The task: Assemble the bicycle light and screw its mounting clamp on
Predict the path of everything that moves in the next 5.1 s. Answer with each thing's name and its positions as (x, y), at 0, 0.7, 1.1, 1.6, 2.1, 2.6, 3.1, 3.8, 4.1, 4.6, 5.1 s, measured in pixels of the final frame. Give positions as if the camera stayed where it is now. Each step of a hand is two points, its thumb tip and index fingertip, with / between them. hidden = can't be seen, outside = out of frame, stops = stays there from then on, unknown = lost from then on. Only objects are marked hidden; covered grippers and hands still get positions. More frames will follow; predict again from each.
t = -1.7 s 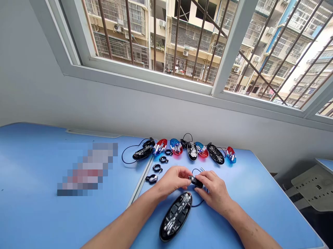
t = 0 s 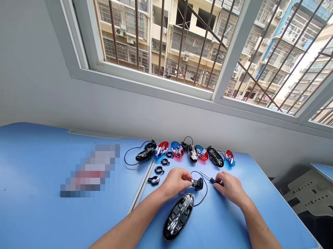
small black-handled screwdriver: (213, 181) (213, 180) (216, 165) (206, 168) (207, 172) (206, 172) (205, 175) (204, 173) stops
right hand: (217, 183)/(217, 184) (216, 182)/(216, 184) (217, 166)/(220, 162) (208, 169)/(207, 166) (209, 173)/(208, 169) (207, 174)/(206, 171) (205, 177)/(204, 173) (205, 173)/(204, 171) (205, 171)/(205, 169) (206, 170)/(206, 169) (204, 172)/(203, 169)

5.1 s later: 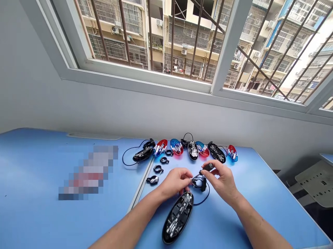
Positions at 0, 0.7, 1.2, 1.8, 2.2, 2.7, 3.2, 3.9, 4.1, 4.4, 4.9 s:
black wired switch with ring mounting clamp: (199, 183) (199, 187) (202, 191) (203, 193) (203, 185) (205, 185) (201, 181) (201, 184) stops
small black-handled screwdriver: (204, 170) (200, 174) (203, 174) (211, 167) (215, 167) (210, 168) (211, 167) (206, 170) stops
left hand: (193, 182)/(195, 180) (194, 185)/(194, 189) (195, 191)/(196, 189) (195, 194)/(202, 188) (195, 188)/(196, 185) (201, 184)/(199, 179) (196, 182)/(197, 178) (196, 185)/(197, 182) (195, 185)/(198, 181) (194, 185)/(199, 177) (193, 185)/(199, 177)
right hand: (203, 170)/(203, 168) (199, 176)/(198, 174) (204, 173)/(203, 170) (211, 167)/(211, 164) (215, 164)/(215, 163) (209, 167)/(209, 167) (213, 165)/(213, 160) (208, 170)/(210, 160) stops

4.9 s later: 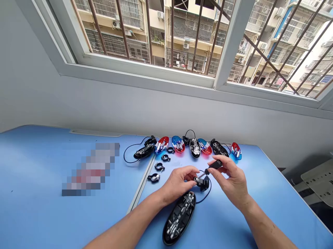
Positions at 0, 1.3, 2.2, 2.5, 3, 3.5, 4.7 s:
right hand: (211, 169)/(212, 158) (213, 167)/(212, 155) (212, 167)/(210, 152) (208, 166)/(204, 155) (210, 165)/(209, 157) (212, 164)/(207, 153) (206, 167)/(206, 155)

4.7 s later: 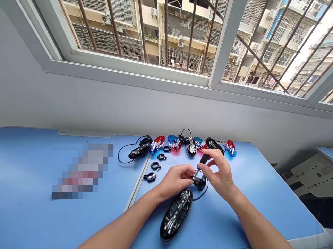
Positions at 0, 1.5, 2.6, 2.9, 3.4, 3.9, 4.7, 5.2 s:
right hand: (202, 164)/(202, 152) (204, 163)/(205, 151) (204, 166)/(206, 154) (209, 164)/(205, 154) (208, 164)/(210, 153) (207, 164)/(207, 152) stops

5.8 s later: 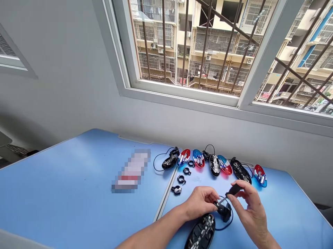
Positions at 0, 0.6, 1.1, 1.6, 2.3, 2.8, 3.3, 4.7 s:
small black-handled screwdriver: (229, 194) (228, 194) (227, 193) (225, 188) stops
left hand: (218, 212)/(220, 202) (219, 215)/(221, 205) (219, 214)/(220, 205) (218, 212)/(220, 203) (217, 210)/(219, 201) (217, 211)/(220, 202) (217, 211)/(220, 202) (149, 152)/(151, 143)
right hand: (232, 194)/(235, 183) (233, 195)/(232, 182) (230, 191)/(231, 181) (230, 187)/(229, 175) (226, 186)/(230, 175) (226, 185)/(230, 172) (229, 183)/(230, 170) (224, 186)/(227, 171)

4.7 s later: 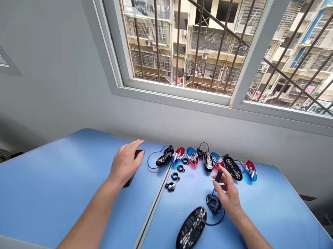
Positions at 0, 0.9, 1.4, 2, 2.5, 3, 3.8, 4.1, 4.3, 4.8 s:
black wired switch with ring mounting clamp: (214, 203) (214, 203) (214, 203) (214, 207) (215, 206) (215, 202) (214, 200) (214, 197) stops
small black-handled screwdriver: (216, 182) (216, 184) (216, 184) (217, 182) (219, 181) (222, 180) (222, 180) (222, 180) (225, 179) (225, 181)
left hand: (142, 150)/(144, 142) (124, 147)/(122, 139) (197, 199)/(203, 184) (210, 210)/(209, 201) (209, 208)/(212, 200) (208, 200)/(211, 196) (211, 198)/(213, 194) (210, 196)/(212, 194) stops
right hand: (216, 182)/(219, 167) (216, 183)/(219, 168) (215, 184)/(219, 169) (217, 183)/(220, 167) (217, 179)/(223, 167) (223, 177)/(229, 166) (222, 180)/(228, 168) (225, 179)/(228, 168) (228, 178)/(231, 168) (228, 181)/(232, 170)

